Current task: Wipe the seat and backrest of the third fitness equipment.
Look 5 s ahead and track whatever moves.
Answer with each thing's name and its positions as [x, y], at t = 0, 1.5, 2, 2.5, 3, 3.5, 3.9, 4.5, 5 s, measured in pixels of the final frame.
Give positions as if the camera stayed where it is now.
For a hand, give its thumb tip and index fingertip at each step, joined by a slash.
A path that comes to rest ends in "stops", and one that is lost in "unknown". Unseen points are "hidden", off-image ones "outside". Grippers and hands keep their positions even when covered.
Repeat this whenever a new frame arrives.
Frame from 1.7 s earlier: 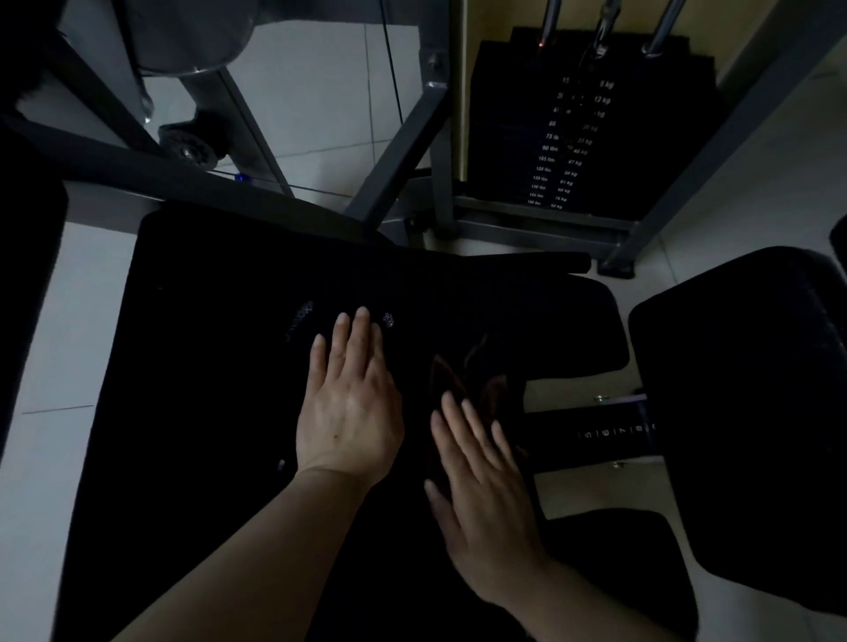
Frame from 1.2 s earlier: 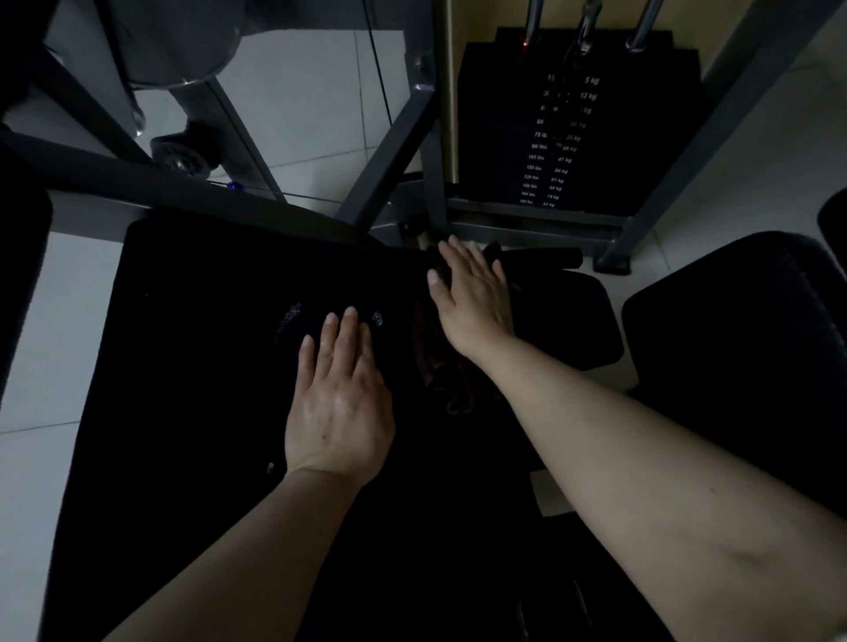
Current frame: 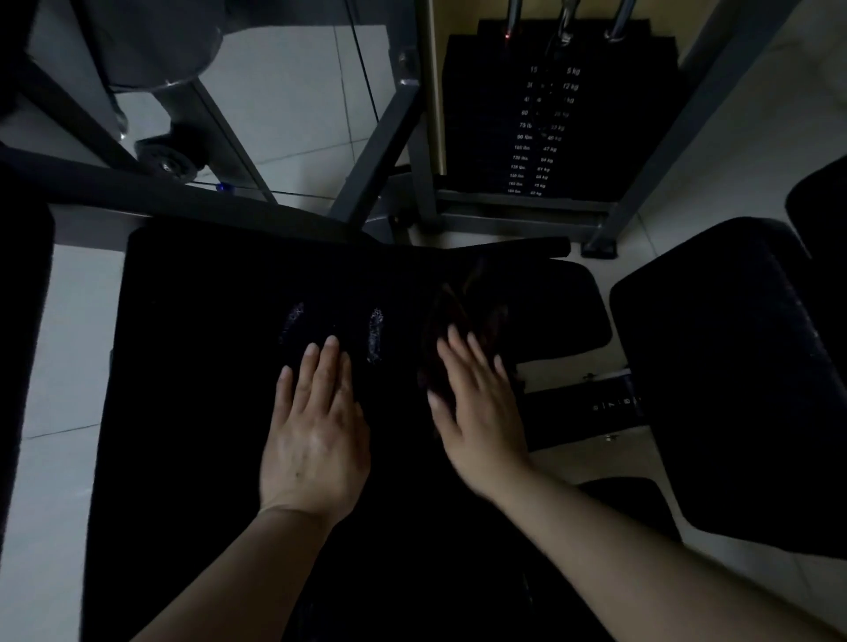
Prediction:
dark reddish-brown cloth: [468, 342] [391, 302] [471, 312] [484, 420] [462, 470] [413, 384] [433, 400] [508, 528] [544, 587]
left hand: [354, 403]/[335, 358] [337, 413]/[330, 388] [340, 412]/[331, 386] [336, 413]/[330, 385] [347, 475]/[346, 425] [326, 471]/[327, 418] [333, 466]/[329, 420] [441, 540]/[429, 488] [437, 540]/[425, 484]
right hand: [428, 387]/[435, 339] [355, 338]/[354, 294] [442, 288]/[446, 253] [460, 462]/[458, 404] [414, 554]/[406, 479] [384, 442]/[379, 381] [394, 408]/[399, 354] [478, 584]/[472, 511] outside/[507, 574]

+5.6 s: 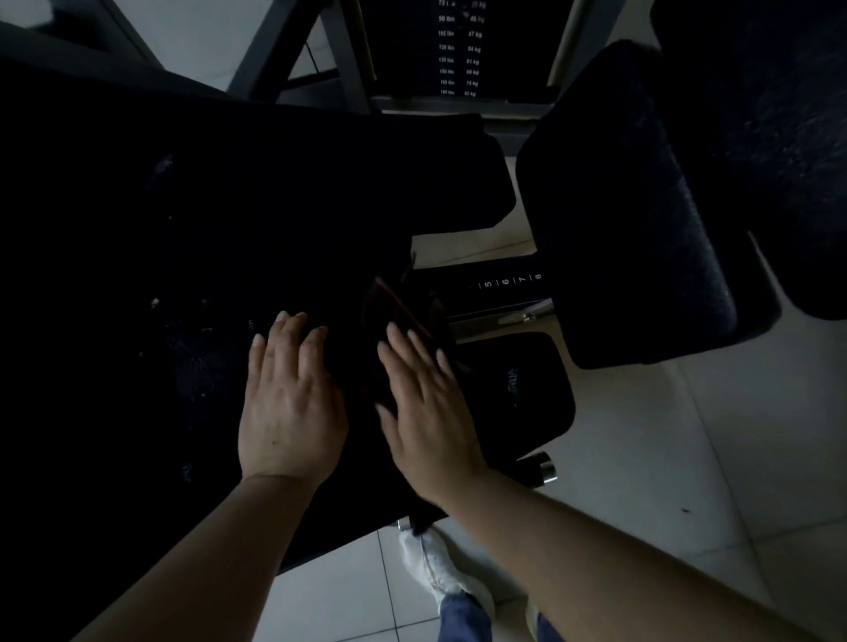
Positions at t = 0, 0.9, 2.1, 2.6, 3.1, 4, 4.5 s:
dark reddish-brown cloth: [410, 351] [455, 413] [507, 375] [491, 423] [464, 440] [510, 384] [519, 417]
right hand: [376, 401]/[380, 345] [436, 404]/[438, 358] [480, 324]/[487, 307] [459, 415]/[476, 366] [445, 419]/[473, 375] [489, 355]/[499, 322] [535, 399]/[555, 391]

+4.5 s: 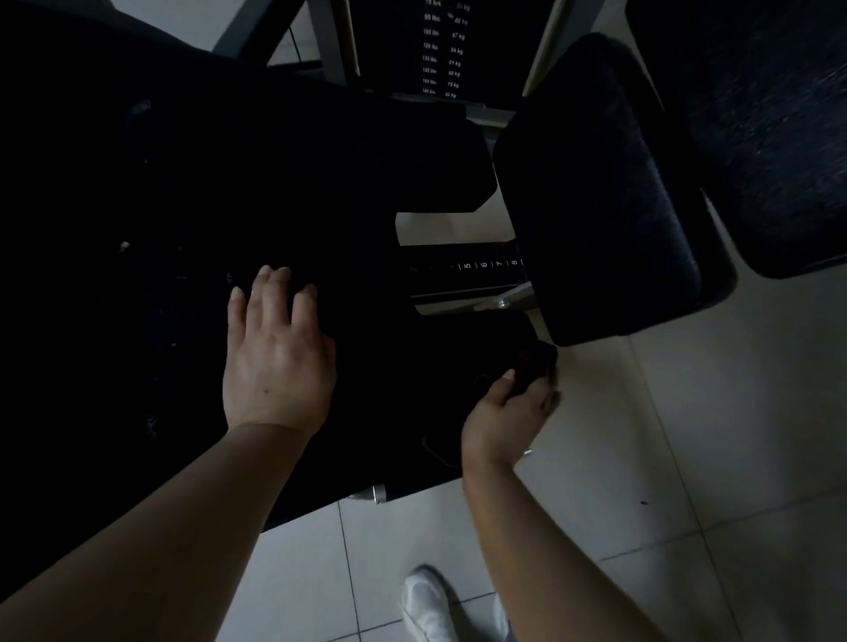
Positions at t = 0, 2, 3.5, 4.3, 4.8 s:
dark reddish-brown cloth: [496, 390] [227, 321] [134, 186] [178, 181] [196, 77]
left hand: [310, 330]/[299, 292] [279, 378]/[257, 330] [165, 238]/[158, 197] [228, 204]/[214, 213] [234, 74]/[234, 75]
right hand: [512, 370]/[530, 368] [318, 264]/[303, 233] [294, 156]/[310, 141] [296, 148]/[310, 125] [303, 129]/[315, 111]

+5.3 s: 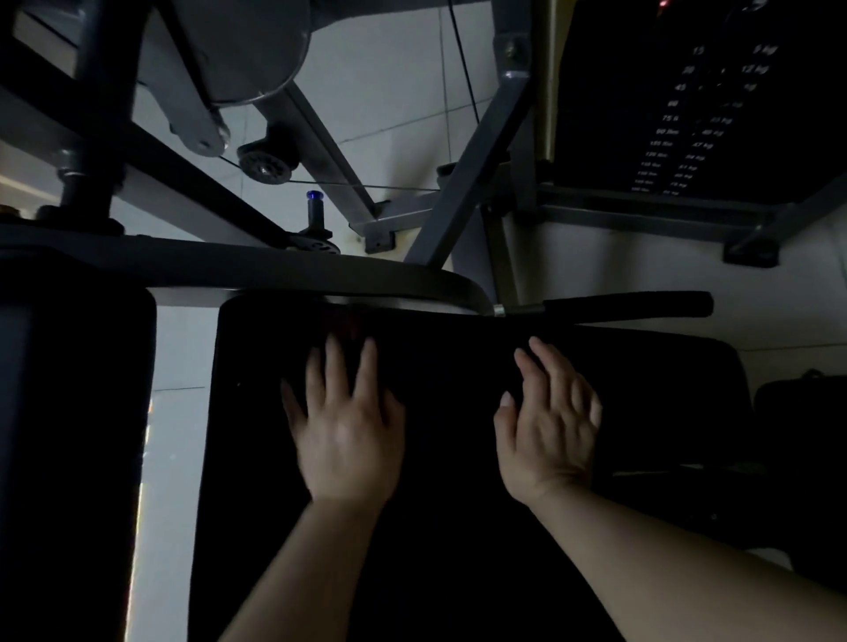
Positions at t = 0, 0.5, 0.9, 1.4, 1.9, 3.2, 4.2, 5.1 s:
dark reddish-brown cloth: [344, 371] [352, 494] [318, 365] [302, 398] [306, 521] [228, 477] [342, 335] [225, 553]
left hand: [386, 398]/[369, 351] [389, 551]/[379, 484] [358, 389]/[350, 346] [332, 418]/[330, 375] [366, 566]/[341, 493] [289, 450]/[256, 415] [382, 328]/[369, 283] [281, 504]/[228, 471]
right hand: [509, 392]/[522, 351] [509, 393]/[520, 352] [507, 393]/[518, 349] [453, 427]/[464, 387] [453, 429]/[464, 387] [452, 431]/[465, 387] [451, 433]/[462, 388] [442, 434]/[453, 389]

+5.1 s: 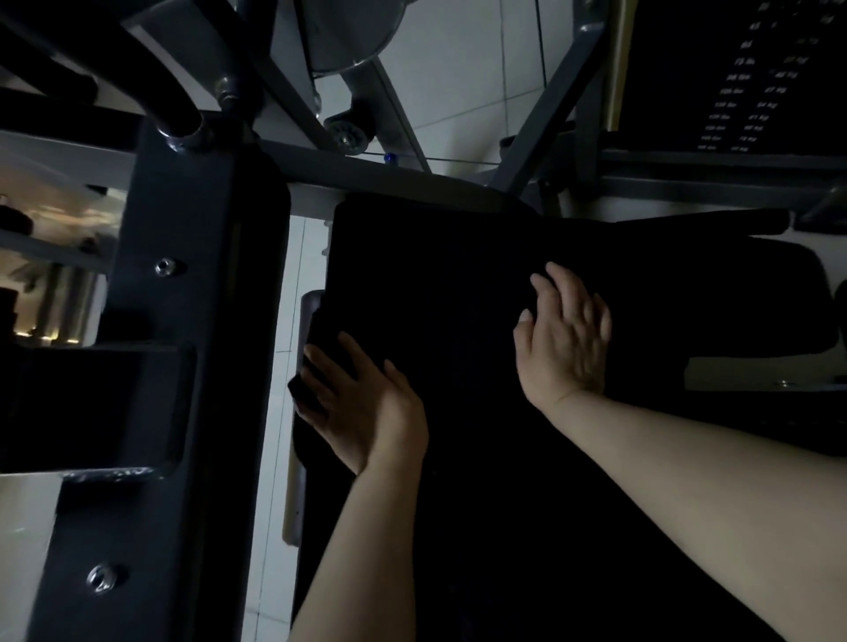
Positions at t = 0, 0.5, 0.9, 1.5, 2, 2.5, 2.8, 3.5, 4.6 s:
dark reddish-brown cloth: [336, 400] [330, 432] [330, 435] [361, 453] [412, 541] [398, 382] [423, 549] [352, 585] [322, 641]
left hand: [383, 365]/[339, 336] [378, 401]/[334, 378] [372, 385]/[324, 366] [409, 431]/[362, 403] [476, 561]/[434, 518] [433, 362]/[395, 333] [480, 549]/[430, 516] [391, 554]/[333, 542] [318, 559]/[277, 555]
right hand: [527, 311]/[536, 277] [466, 384]/[464, 344] [457, 391]/[463, 345] [489, 449]/[493, 402] [494, 440]/[491, 401] [512, 431]/[500, 396] [489, 466]/[471, 421] [485, 490]/[451, 458] [481, 495]/[451, 457]

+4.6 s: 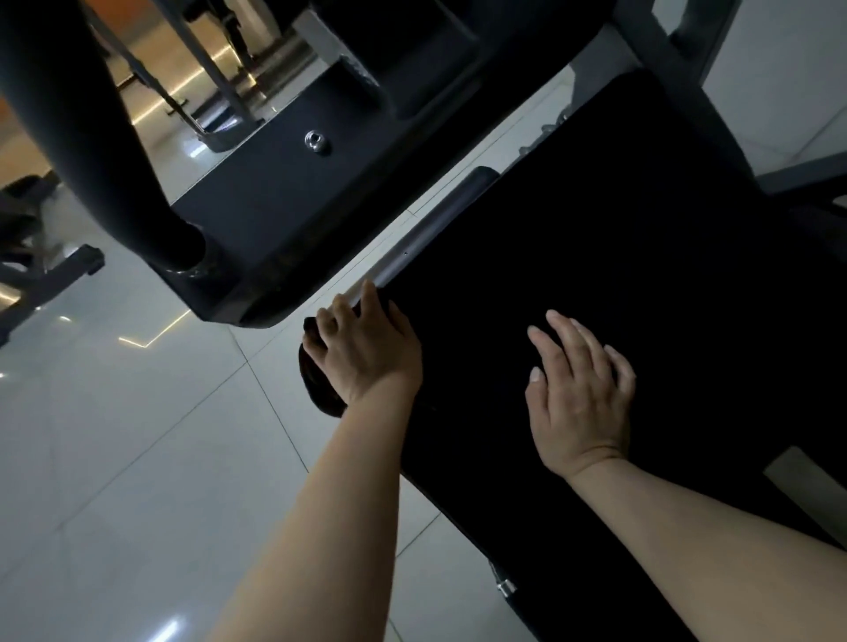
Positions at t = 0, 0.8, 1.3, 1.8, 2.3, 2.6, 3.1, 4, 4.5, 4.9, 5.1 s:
dark reddish-brown cloth: [344, 355] [335, 365] [400, 430] [341, 372] [435, 435] [356, 375] [404, 410] [554, 507] [500, 434] [666, 592] [563, 514]
left hand: [387, 304]/[360, 280] [368, 329]/[343, 307] [455, 438]/[415, 410] [388, 343]/[361, 311] [493, 475]/[467, 431] [404, 360]/[383, 321] [403, 403]/[402, 347] [434, 368]/[441, 301] [428, 364]/[454, 313] [457, 372]/[475, 318] [490, 360]/[513, 311]
right hand: [539, 367]/[537, 327] [538, 365]/[537, 326] [534, 364]/[535, 326] [559, 380]/[564, 333] [576, 436]/[590, 387] [580, 453]/[594, 401] [441, 484]/[448, 428] [507, 576]/[540, 516] [440, 402]/[478, 374] [637, 536]/[702, 532] [494, 462]/[537, 449]

